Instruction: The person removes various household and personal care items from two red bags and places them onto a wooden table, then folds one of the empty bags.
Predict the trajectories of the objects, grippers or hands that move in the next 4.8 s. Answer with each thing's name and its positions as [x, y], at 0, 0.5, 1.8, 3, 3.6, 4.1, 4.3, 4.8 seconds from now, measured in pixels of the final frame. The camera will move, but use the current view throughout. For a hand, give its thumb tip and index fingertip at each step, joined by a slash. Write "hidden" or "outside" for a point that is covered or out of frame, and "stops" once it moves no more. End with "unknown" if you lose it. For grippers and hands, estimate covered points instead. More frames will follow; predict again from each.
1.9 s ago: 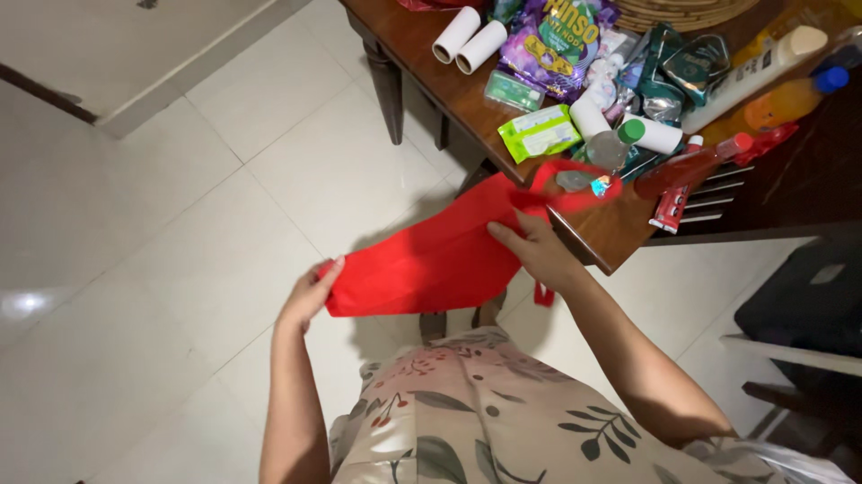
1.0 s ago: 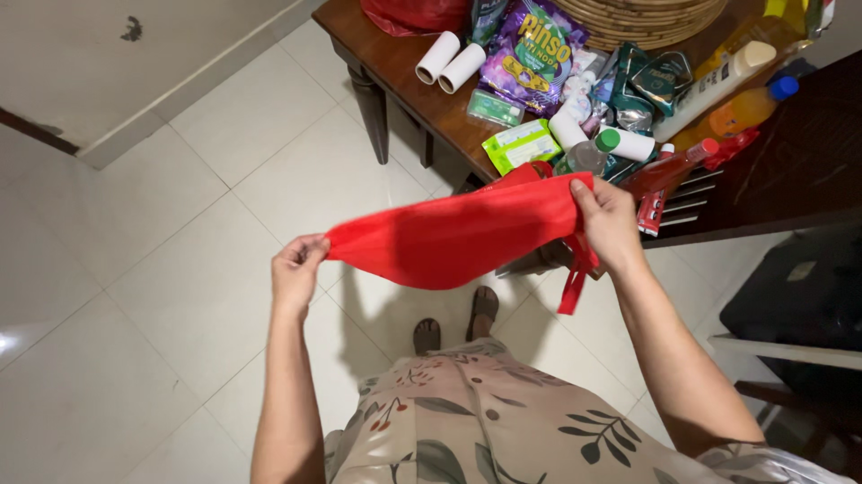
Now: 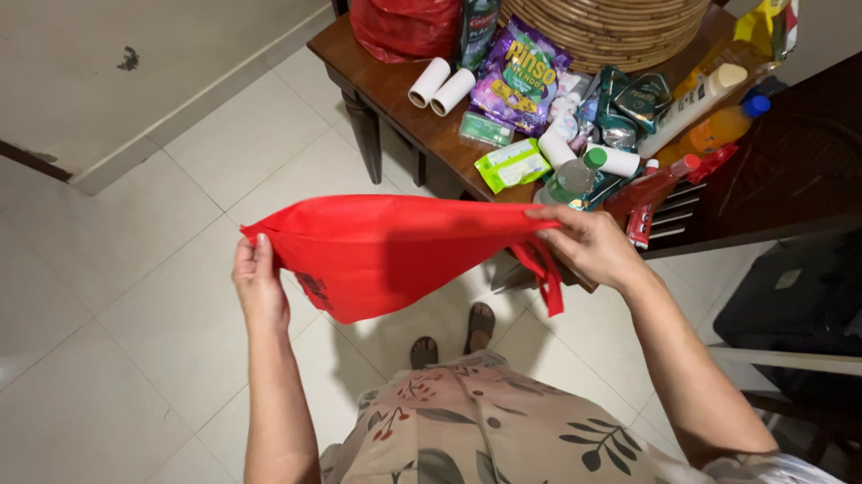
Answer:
red fabric tote bag: [397, 249] [368, 252] [461, 218] [449, 209] [520, 214] [485, 167] [502, 161] [458, 158]
left hand: [262, 236]/[271, 231] [282, 207]/[287, 204] [383, 167]/[379, 169] [384, 177]/[394, 160] [463, 197]/[475, 189] [417, 167]/[425, 154] [442, 183]/[451, 164] [415, 171]/[430, 156]
right hand: [544, 236]/[533, 216] [485, 266]/[484, 204] [563, 164]/[590, 100] [568, 138]/[561, 120] [549, 86]/[591, 59] [539, 176]/[539, 164] [521, 188]/[539, 177] [501, 176]/[518, 156]

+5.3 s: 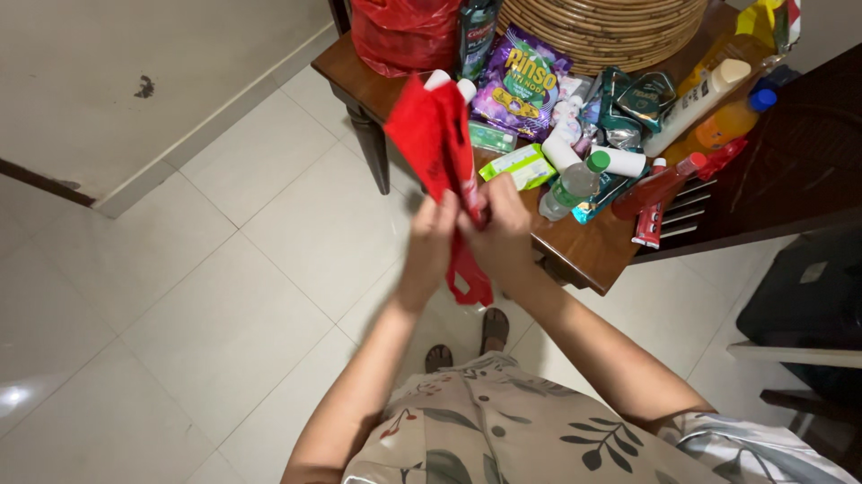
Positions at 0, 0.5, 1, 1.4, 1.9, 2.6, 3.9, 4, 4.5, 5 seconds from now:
red fabric tote bag: [442, 168] [418, 201] [481, 236] [448, 191] [448, 163] [521, 216] [736, 50] [703, 86] [661, 134] [697, 67]
left hand: [453, 199]/[463, 187] [384, 159]/[397, 152] [422, 197]/[458, 208] [428, 184]/[447, 177] [452, 181]/[460, 170] [521, 234]/[522, 223] [637, 18]/[619, 18] [629, 27]/[612, 27] [593, 62]/[584, 60] [573, 32]/[572, 30]
right hand: [466, 210]/[481, 205] [460, 247]/[460, 232] [488, 187]/[491, 177] [467, 231]/[489, 182] [462, 267]/[467, 233] [595, 187]/[563, 179] [716, 75]/[732, 70] [687, 102]/[692, 103] [696, 96]/[705, 89] outside

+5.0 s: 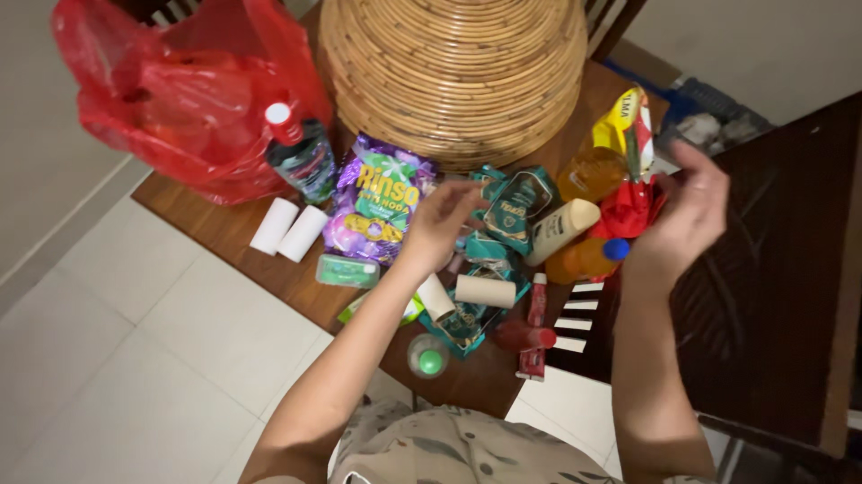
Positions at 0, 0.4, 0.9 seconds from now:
left hand: [472, 196]/[477, 187] [251, 197]/[262, 189] [192, 148]/[196, 132]
right hand: [696, 175]/[670, 153] [330, 236]/[329, 211] [212, 143]/[209, 135]

